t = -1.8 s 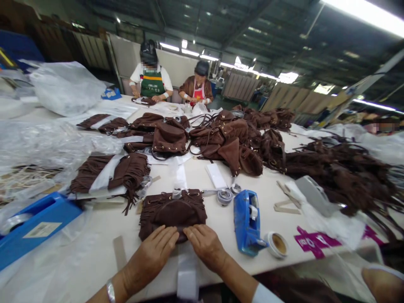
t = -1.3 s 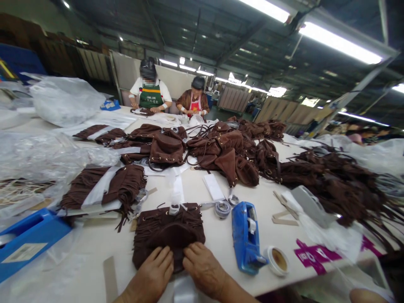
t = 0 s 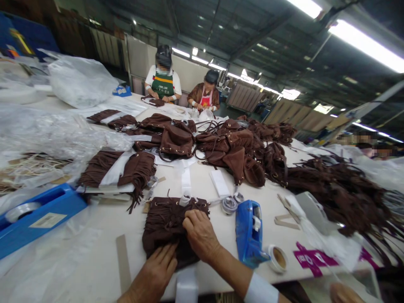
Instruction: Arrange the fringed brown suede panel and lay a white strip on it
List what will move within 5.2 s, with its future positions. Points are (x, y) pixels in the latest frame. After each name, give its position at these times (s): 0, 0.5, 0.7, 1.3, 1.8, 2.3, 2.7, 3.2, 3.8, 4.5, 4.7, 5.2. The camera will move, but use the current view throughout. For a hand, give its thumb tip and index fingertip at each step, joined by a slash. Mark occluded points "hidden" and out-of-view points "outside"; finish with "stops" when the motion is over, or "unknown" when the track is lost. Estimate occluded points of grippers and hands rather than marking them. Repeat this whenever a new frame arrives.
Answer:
left hand: (167, 265)/(178, 259) (163, 263)/(176, 255) (164, 262)/(176, 257) (164, 265)/(173, 258) (163, 267)/(167, 264) (151, 270)/(156, 260) (150, 251)/(154, 242) (144, 256)/(152, 256) (166, 251)/(170, 228) (187, 271)/(194, 240) (187, 270)/(196, 241) (185, 257)/(194, 237)
right hand: (185, 227)/(184, 228) (173, 235)/(175, 225) (172, 228)/(176, 228) (182, 244)/(180, 241) (186, 266)/(175, 256) (181, 274)/(178, 266) (179, 276)/(174, 257) (182, 276)/(172, 257) (183, 273)/(175, 258) (218, 259)/(216, 243) (210, 255)/(207, 240) (204, 255)/(205, 254)

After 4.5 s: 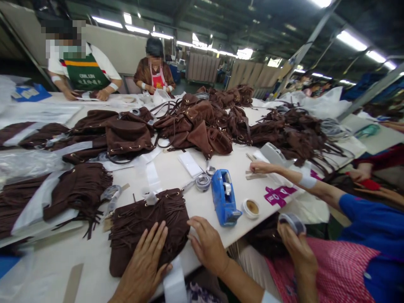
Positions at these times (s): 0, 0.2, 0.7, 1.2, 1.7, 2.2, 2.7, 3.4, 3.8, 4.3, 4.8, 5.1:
left hand: (169, 262)/(167, 233) (170, 261)/(170, 232) (164, 251)/(167, 230) (157, 245)/(158, 229) (157, 242)/(158, 230) (156, 240)/(158, 229) (157, 254)/(167, 235) (153, 255)/(167, 243) (161, 256)/(172, 240) (118, 271)/(133, 245) (108, 283)/(126, 257) (161, 281)/(165, 253)
right hand: (194, 238)/(188, 226) (189, 237)/(182, 226) (184, 239)/(185, 238) (187, 237)/(187, 237) (181, 230)/(180, 231) (185, 243)/(181, 233) (186, 215)/(188, 219) (188, 212)/(189, 212) (185, 244)/(175, 234) (186, 238)/(179, 234) (187, 240)/(178, 234) (186, 242)/(179, 234)

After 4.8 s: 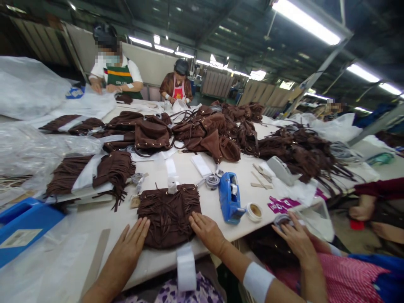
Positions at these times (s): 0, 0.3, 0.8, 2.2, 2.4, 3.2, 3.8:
left hand: (132, 246)/(150, 226) (174, 252)/(180, 229) (171, 248)/(178, 229) unknown
right hand: (196, 227)/(189, 220) (195, 228)/(189, 220) (180, 238)/(179, 211) (184, 222)/(180, 213) (183, 222)/(179, 216) (182, 223)/(178, 210) (183, 222)/(178, 212)

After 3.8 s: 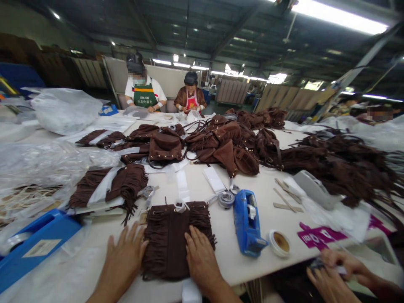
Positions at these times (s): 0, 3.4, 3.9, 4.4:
fringed brown suede panel: (176, 240) hidden (174, 222) (170, 217)
long white tissue strip: (182, 184) (175, 183) (176, 180) (171, 174)
right hand: (190, 247)/(185, 234) (180, 195)/(180, 191) (175, 181)/(177, 183) (187, 214)/(184, 205)

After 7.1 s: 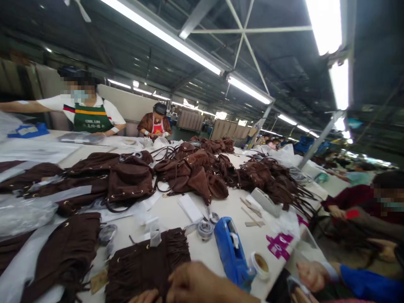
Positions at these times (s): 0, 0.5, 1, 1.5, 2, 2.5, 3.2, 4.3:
fringed brown suede panel: hidden hidden hidden (153, 268) (154, 270) (154, 267) (153, 272) (152, 280)
white rectangular card: (191, 210) (190, 207) outside outside outside outside outside outside
right hand: (172, 268)/(168, 262) (191, 211)/(192, 207) (191, 288)/(177, 277) outside outside outside outside/(183, 295) outside/(177, 296)

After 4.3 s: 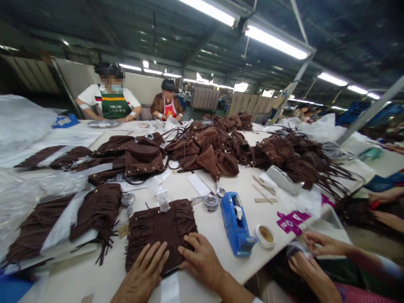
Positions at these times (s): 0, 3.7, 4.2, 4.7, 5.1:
fringed brown suede panel: (162, 236) (156, 198) (156, 198) (155, 226) (149, 237)
long white tissue strip: (162, 194) (162, 193) (163, 193) (161, 188) (164, 213)
right hand: (182, 266)/(180, 249) (160, 180)/(160, 181) (165, 178)/(164, 178) (161, 173)/(167, 167) (169, 222)/(169, 226)

